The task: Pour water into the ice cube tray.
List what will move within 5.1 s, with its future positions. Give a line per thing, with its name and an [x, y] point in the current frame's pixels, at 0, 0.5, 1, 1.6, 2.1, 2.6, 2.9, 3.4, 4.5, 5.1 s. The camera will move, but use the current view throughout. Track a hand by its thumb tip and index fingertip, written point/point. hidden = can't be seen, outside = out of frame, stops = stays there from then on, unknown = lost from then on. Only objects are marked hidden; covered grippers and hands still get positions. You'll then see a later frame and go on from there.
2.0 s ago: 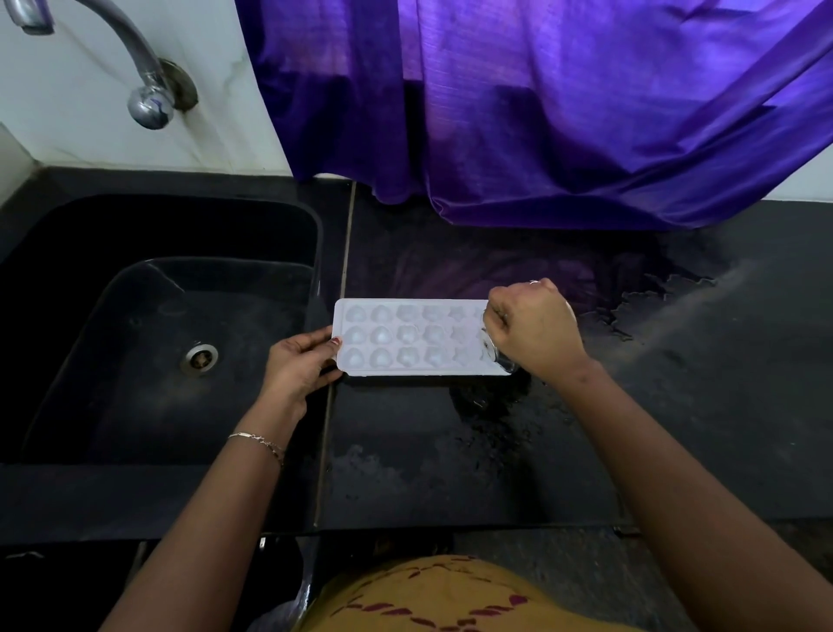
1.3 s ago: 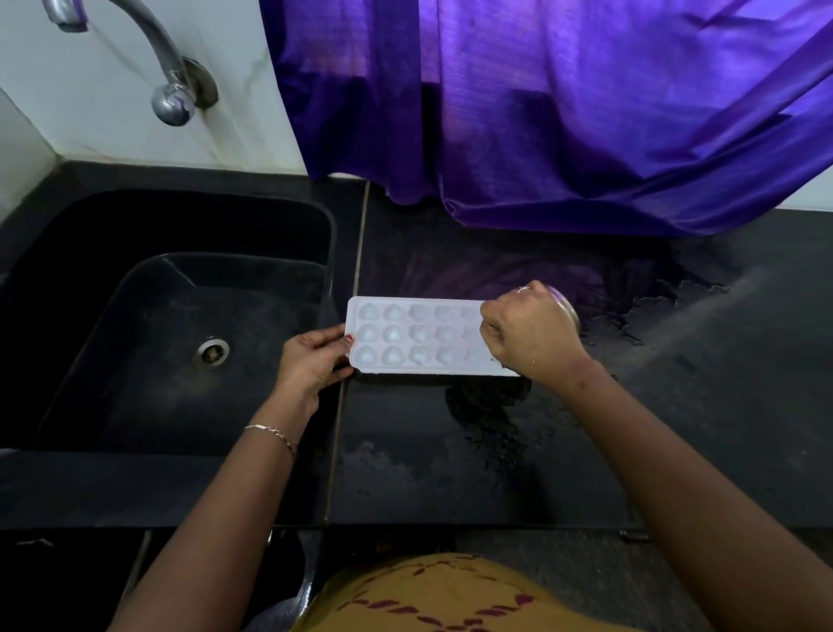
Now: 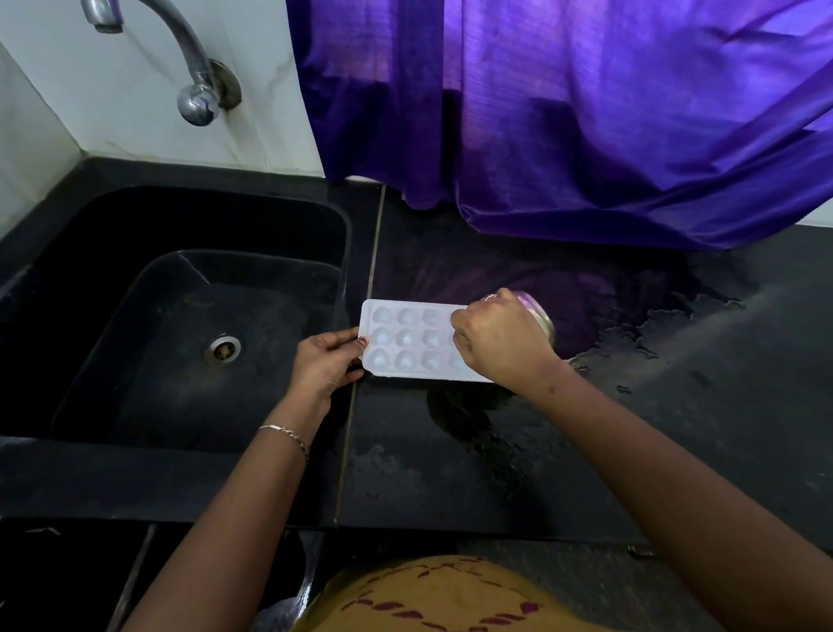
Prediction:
small lidded steel pot: [514, 331] [509, 334] [484, 332] [491, 329] [472, 336] [462, 331] [456, 325] [449, 321] [427, 324] [424, 324]
right hand: [475, 339]/[480, 343] [497, 295]/[511, 313] [469, 295]/[485, 311] [458, 317]/[468, 329] [451, 299]/[465, 313] [427, 324]/[435, 330] [421, 330]/[423, 331] [394, 317]/[403, 326] [375, 314]/[384, 323] [366, 319]/[371, 328]

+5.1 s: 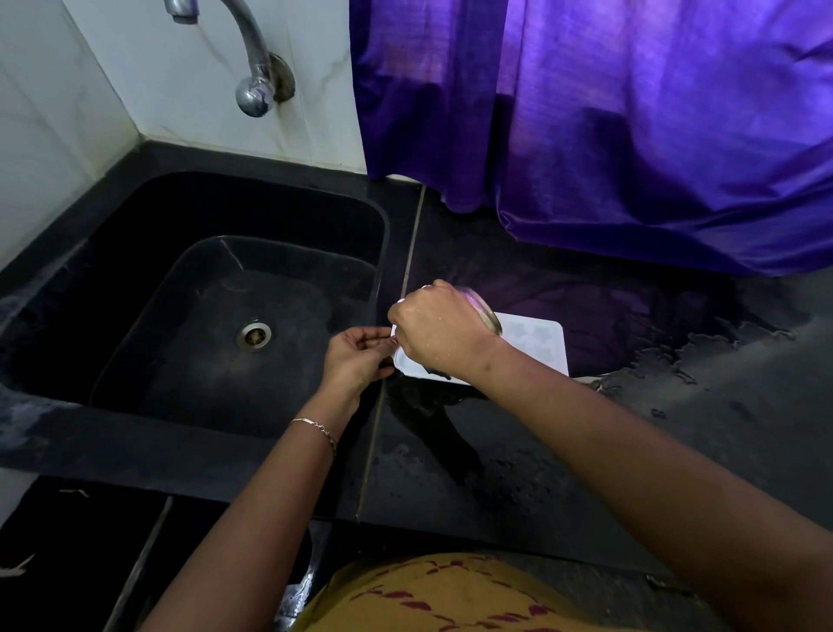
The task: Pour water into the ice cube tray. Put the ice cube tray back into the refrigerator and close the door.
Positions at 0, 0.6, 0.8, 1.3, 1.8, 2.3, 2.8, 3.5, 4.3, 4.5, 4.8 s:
white ice cube tray: [482, 348] [481, 348] [480, 347] [482, 346] [483, 347] [481, 349] [480, 349] [480, 349] [472, 342] [443, 339] [372, 354]
small lidded steel pot: [459, 328] [434, 330] [435, 330] [436, 326] [435, 326] [557, 296] [618, 316] [605, 312] stops
left hand: [394, 342]/[394, 336] [395, 340]/[395, 337] [393, 342]/[392, 337] [393, 346]/[383, 334] [393, 345]/[383, 334] [399, 339]/[388, 335] [398, 337]/[387, 335] [398, 338]/[394, 337] [389, 335]/[388, 327] [353, 334]/[352, 326] [265, 378]/[263, 366]
right hand: [403, 318]/[408, 328] [411, 287]/[426, 302] [400, 295]/[412, 308] [379, 303]/[386, 313] [385, 304]/[391, 316] [617, 232]/[604, 272] [694, 301]/[665, 314] [685, 327]/[689, 344] [555, 363]/[549, 349] [530, 355]/[524, 337] [470, 348]/[461, 331]

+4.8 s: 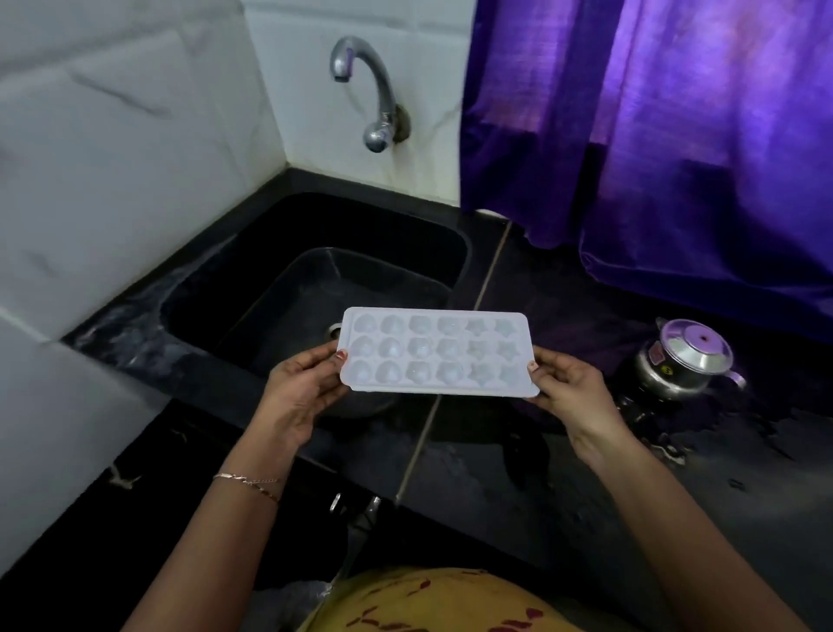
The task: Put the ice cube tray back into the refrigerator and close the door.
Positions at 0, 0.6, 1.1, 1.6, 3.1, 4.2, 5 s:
white ice cube tray: [437, 352] [252, 551] outside hidden hidden hidden hidden
left hand: [347, 353]/[347, 343] outside outside unknown
right hand: [529, 364]/[523, 348] [354, 497]/[350, 447] outside outside unknown

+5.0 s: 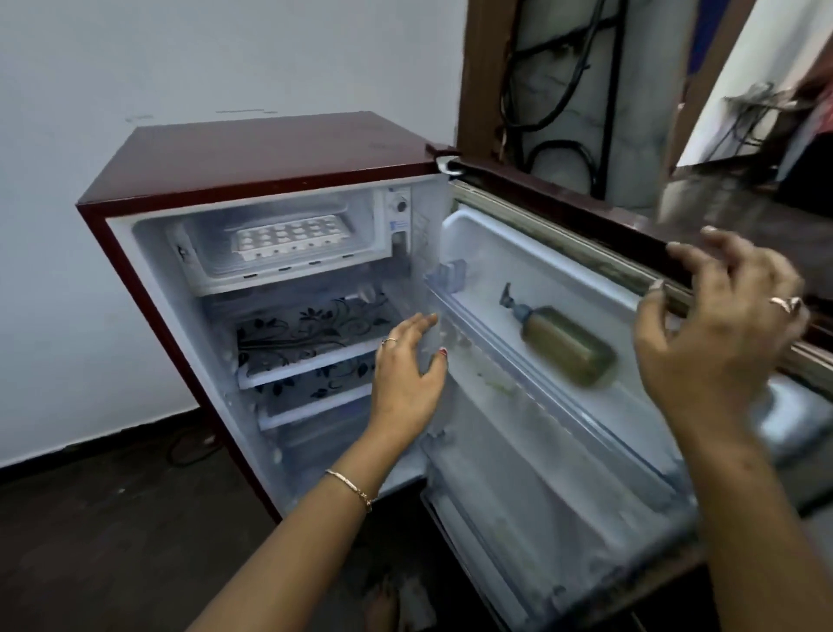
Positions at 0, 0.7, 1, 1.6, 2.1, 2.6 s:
maroon refrigerator door: [579, 417] [611, 474] [587, 515] [340, 477] [296, 378] [310, 330]
left hand: [442, 348]/[438, 313] [548, 386]/[554, 344] [490, 366]/[497, 333] [180, 344]/[187, 325] [32, 272]/[66, 266] [127, 245]/[82, 208]
right hand: [660, 287]/[677, 250] outside/[810, 299] [764, 350]/[733, 345] [306, 330]/[286, 311] [169, 264]/[141, 238] [151, 233]/[131, 195]

